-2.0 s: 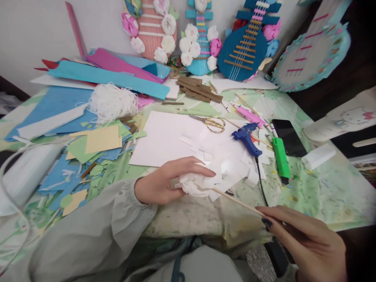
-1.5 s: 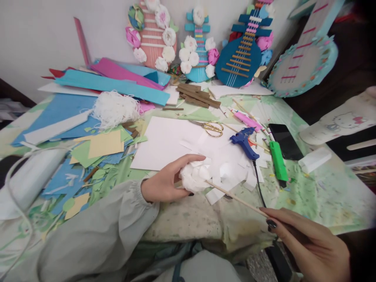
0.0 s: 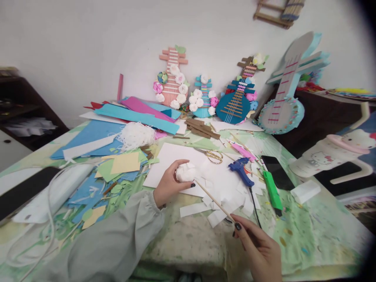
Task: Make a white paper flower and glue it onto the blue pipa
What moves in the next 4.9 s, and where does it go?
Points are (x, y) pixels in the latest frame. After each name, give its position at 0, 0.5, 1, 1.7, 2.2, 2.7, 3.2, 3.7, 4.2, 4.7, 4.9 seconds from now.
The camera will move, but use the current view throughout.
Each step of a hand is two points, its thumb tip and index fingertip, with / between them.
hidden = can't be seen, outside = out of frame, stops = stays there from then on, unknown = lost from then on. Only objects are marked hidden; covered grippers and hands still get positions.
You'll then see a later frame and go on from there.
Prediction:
white paper flower: (186, 173) (187, 175) (186, 177) (194, 186) (198, 199) (199, 197) (201, 194) stops
brownish wooden stick: (216, 202) (215, 195) (219, 197) (216, 194) (212, 186) stops
left hand: (195, 184)/(189, 163) (195, 187)/(191, 164) (195, 186)/(193, 169) (200, 197)/(200, 175) (202, 213)/(202, 192) (201, 208)/(198, 193) (202, 205)/(200, 196) (198, 205)/(201, 203) (199, 206)/(201, 209) (202, 203)/(200, 205) (202, 203)/(199, 202)
right hand: (236, 227)/(232, 217) (230, 221)/(227, 210) (234, 221)/(230, 211) (228, 208)/(221, 195) (208, 201)/(207, 199) (209, 202)/(210, 200) (209, 202)/(210, 200) (211, 199)/(211, 198) (211, 200)/(212, 193) (211, 202)/(208, 195) (211, 202)/(208, 197)

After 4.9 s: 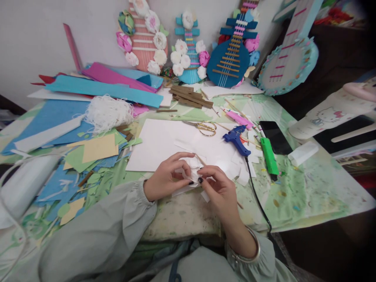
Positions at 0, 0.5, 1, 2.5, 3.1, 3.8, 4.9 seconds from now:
white paper flower: (193, 170) (193, 169) (194, 168) (188, 162) stops
blue hot glue gun: (236, 138) (236, 138) (236, 138) (259, 169) (228, 187) (224, 190) (262, 195)
left hand: (192, 181)/(190, 180) (193, 180)/(192, 177) (193, 178)/(190, 178) (188, 169)/(186, 171) (190, 170)/(188, 172) (190, 171)/(188, 173) (188, 170)/(185, 172)
right hand: (202, 178)/(199, 174) (202, 178)/(199, 175) (216, 172)/(210, 174) (245, 182)/(245, 174) (225, 200)/(223, 191) (224, 199)/(223, 203) (241, 196)/(243, 193)

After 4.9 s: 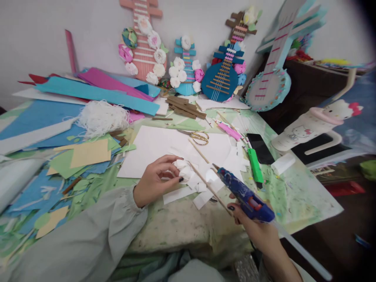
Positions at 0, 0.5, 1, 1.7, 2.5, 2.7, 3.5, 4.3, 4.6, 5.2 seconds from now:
white paper flower: (183, 170) (183, 169) (182, 169) (182, 167) (181, 168) (182, 169) (178, 162) (172, 171) (168, 167) (158, 167)
pale wooden stick: (200, 154) (200, 154) (200, 154) (200, 154) (200, 154) (200, 154) (200, 154) (198, 154) (206, 155) (225, 155)
blue hot glue gun: (247, 197) (324, 199) (312, 203) stops
left hand: (182, 177)/(179, 179) (180, 174)/(176, 175) (180, 173)/(177, 173) (182, 175)/(181, 177) (180, 171)/(178, 171) (181, 172)/(180, 172) (186, 182)/(173, 154) (175, 180)/(185, 162) (164, 158)/(182, 161) (152, 147)/(177, 155)
right hand: (230, 202)/(233, 200) (298, 197)/(323, 208) unknown

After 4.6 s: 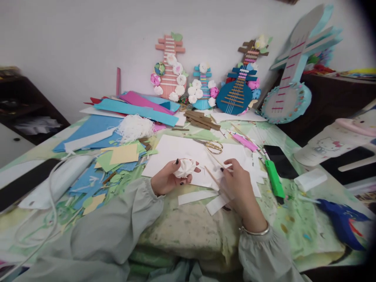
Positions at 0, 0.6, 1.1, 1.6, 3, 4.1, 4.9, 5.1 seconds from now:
white paper flower: (184, 168) (176, 167) (178, 173) (177, 166) (173, 166) (171, 166) stops
pale wooden stick: (220, 163) (237, 161) (235, 165) (225, 174) (198, 196) (186, 205) (179, 208) (181, 205)
left hand: (182, 159)/(197, 165) (173, 149)/(192, 158) (185, 165)/(195, 170) (180, 155)/(187, 153) (178, 157)/(180, 154) (176, 156)/(177, 153) (177, 156)/(175, 152) (177, 156)/(173, 152)
right hand: (226, 169)/(224, 164) (230, 172)/(233, 152) (265, 163)/(256, 162) (235, 176)/(228, 174) (202, 204)/(191, 199) (190, 214)/(181, 205) (185, 219)/(178, 207) (187, 217)/(180, 205)

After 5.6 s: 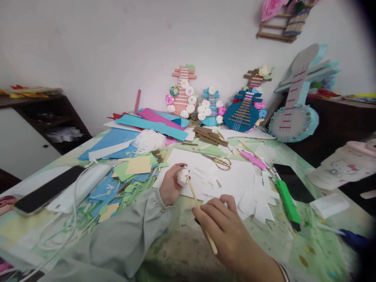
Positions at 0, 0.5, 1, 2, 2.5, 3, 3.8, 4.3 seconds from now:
white paper flower: (184, 177) (191, 174) (192, 177) (184, 179) (188, 189) (191, 185) (193, 180) (194, 178)
pale wooden stick: (200, 212) (236, 198) (240, 196) (238, 190) stops
left hand: (186, 166)/(186, 166) (198, 183)/(193, 162) (192, 186)/(197, 163) (188, 169)/(187, 158) (187, 171)/(185, 159) (190, 196)/(194, 175) (194, 184)/(197, 161) (193, 183)/(197, 160)
right hand: (204, 222)/(194, 216) (242, 202)/(233, 196) (244, 202)/(236, 192) (181, 179)/(179, 171) (202, 171)/(199, 172) (255, 153)/(255, 157) (199, 171)/(194, 166) (203, 168)/(199, 168)

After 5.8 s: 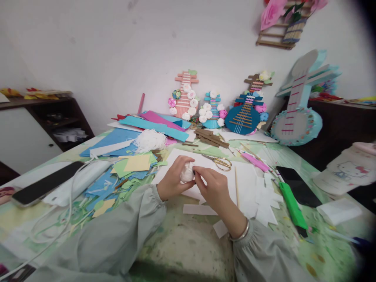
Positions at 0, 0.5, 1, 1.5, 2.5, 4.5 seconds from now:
left hand: (196, 179)/(197, 162) (197, 179)/(195, 163) (197, 182)/(197, 169) (194, 173)/(195, 170) (192, 173)/(195, 170) (190, 170)/(194, 167)
right hand: (199, 173)/(191, 169) (193, 174)/(194, 167) (198, 174)/(195, 170) (197, 172)/(197, 171) (200, 172)/(197, 172) (310, 202)/(307, 198)

